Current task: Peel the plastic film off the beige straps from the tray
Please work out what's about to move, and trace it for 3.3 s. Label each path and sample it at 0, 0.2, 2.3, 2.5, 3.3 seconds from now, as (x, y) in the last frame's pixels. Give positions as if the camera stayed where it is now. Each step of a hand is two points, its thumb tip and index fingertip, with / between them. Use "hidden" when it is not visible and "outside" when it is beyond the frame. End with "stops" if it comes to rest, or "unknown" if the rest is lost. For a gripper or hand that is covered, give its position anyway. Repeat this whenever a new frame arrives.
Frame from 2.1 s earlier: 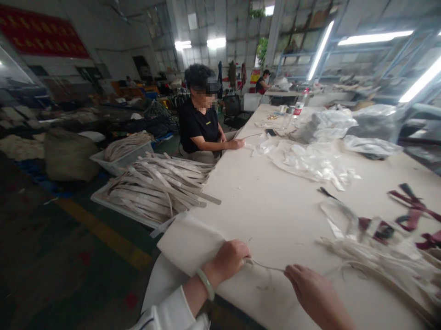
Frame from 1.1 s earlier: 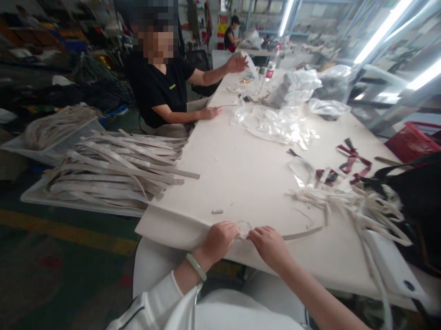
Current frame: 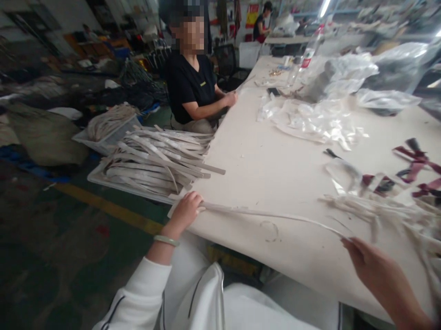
beige strap: (269, 214) (273, 193) hidden hidden hidden
right hand: (341, 244)/(343, 244) (332, 235)/(332, 246) unknown

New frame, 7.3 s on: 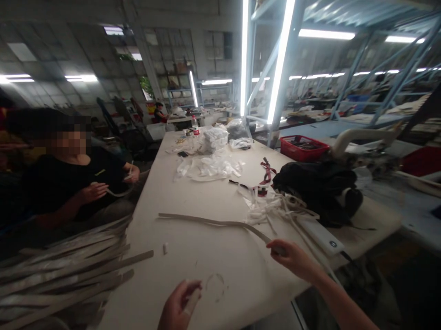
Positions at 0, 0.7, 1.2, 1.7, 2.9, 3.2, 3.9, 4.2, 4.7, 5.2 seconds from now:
beige strap: (222, 223) (222, 221) (221, 220) (212, 239) (194, 271) (196, 271) (222, 260) (226, 265) (216, 301) (209, 299)
clear plastic film sleeve: (247, 195) (249, 193) (214, 229) hidden outside outside outside outside outside (177, 315)
left hand: (208, 281)/(207, 275) (248, 206)/(251, 201) (206, 212)/(200, 221) unknown
right hand: (273, 255)/(266, 250) (263, 257)/(258, 252) (261, 258)/(258, 258) (231, 269)/(235, 281) (182, 316)/(195, 324) (179, 325)/outside (208, 325)/(219, 318) (206, 328)/(218, 321) (212, 318)/(222, 307) (225, 296)/(236, 305)

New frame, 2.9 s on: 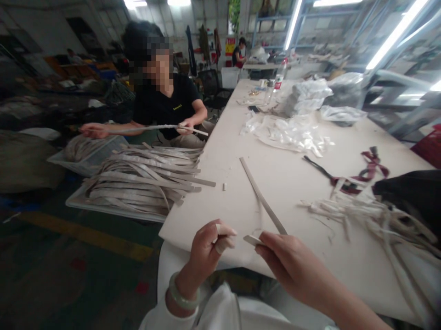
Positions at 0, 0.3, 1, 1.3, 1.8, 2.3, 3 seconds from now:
beige strap: (276, 222) (275, 223) (291, 228) (294, 234) (277, 253) (273, 249) (279, 260)
clear plastic film sleeve: (231, 246) (230, 245) (251, 261) (269, 265) (262, 264) (263, 247) (259, 258)
left hand: (233, 241)/(235, 237) (233, 245)/(236, 237) (247, 243)/(241, 247) (254, 248)/(249, 256) (253, 241)/(249, 247) (255, 241)/(251, 246) (268, 254)/(264, 257)
right hand: (258, 247)/(268, 260) (253, 251)/(265, 264) (264, 263)/(272, 265) (263, 264)/(271, 266) (270, 262)/(279, 261) (290, 257)/(300, 271) (289, 261)/(289, 270)

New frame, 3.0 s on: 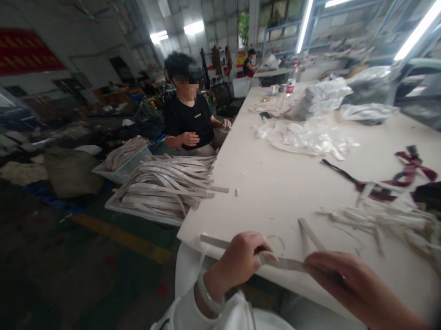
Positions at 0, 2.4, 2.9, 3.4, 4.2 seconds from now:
beige strap: (291, 265) (300, 268) (284, 212) (272, 171) (307, 198)
clear plastic film sleeve: (267, 258) (292, 266) (265, 220) (245, 186) (296, 210)
left hand: (279, 258)/(275, 261) (303, 268)/(292, 268) unknown

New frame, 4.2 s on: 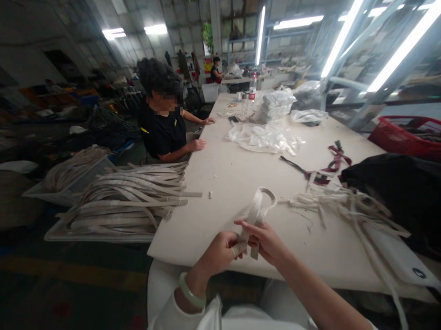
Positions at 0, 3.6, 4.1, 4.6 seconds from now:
bunch of whitish plastic film strips: (311, 198) (311, 198) (314, 196) (226, 213)
right hand: (243, 220)/(238, 226) (323, 239)/(319, 231) (331, 182)/(335, 178) (224, 244)/(215, 231)

